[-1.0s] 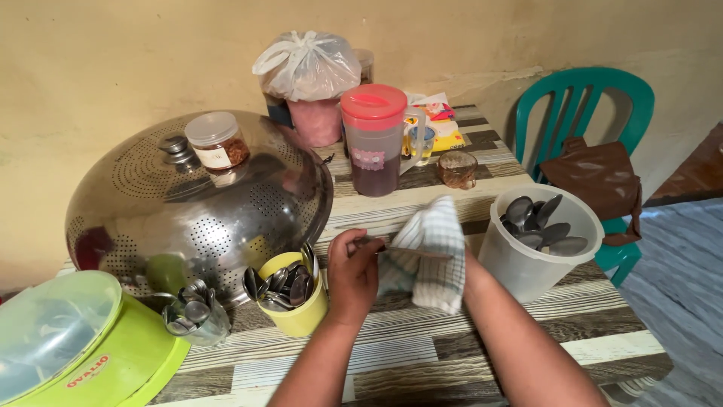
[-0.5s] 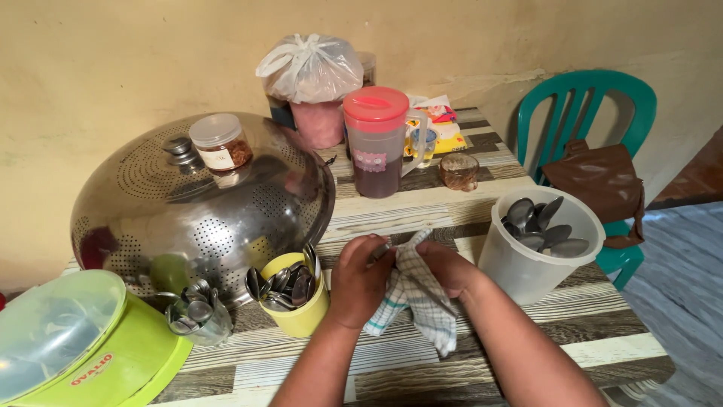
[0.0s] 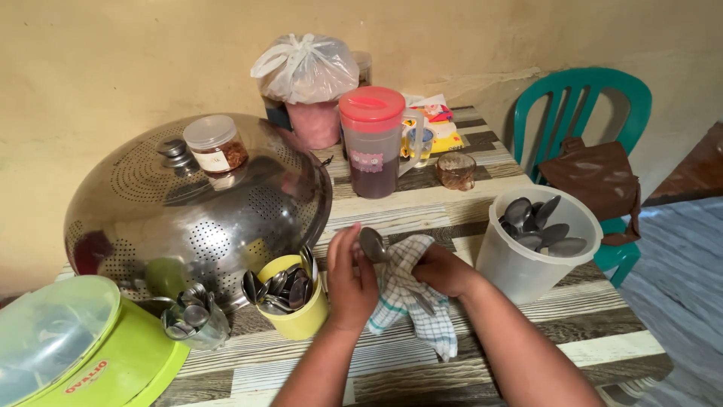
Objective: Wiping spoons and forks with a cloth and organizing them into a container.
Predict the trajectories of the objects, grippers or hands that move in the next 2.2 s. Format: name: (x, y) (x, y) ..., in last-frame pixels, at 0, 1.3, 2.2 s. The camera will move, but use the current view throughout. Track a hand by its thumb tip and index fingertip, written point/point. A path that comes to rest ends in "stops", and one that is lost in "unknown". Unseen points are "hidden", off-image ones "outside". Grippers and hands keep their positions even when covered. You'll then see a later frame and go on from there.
white checkered cloth: (411, 292) (411, 269) (420, 231)
metal spoon: (386, 262) (353, 243) (386, 238)
left hand: (361, 254)/(364, 230) (354, 244)/(363, 249) (383, 250)/(382, 249)
right hand: (415, 275)/(394, 256) (414, 241)/(404, 229) (439, 221)/(417, 208)

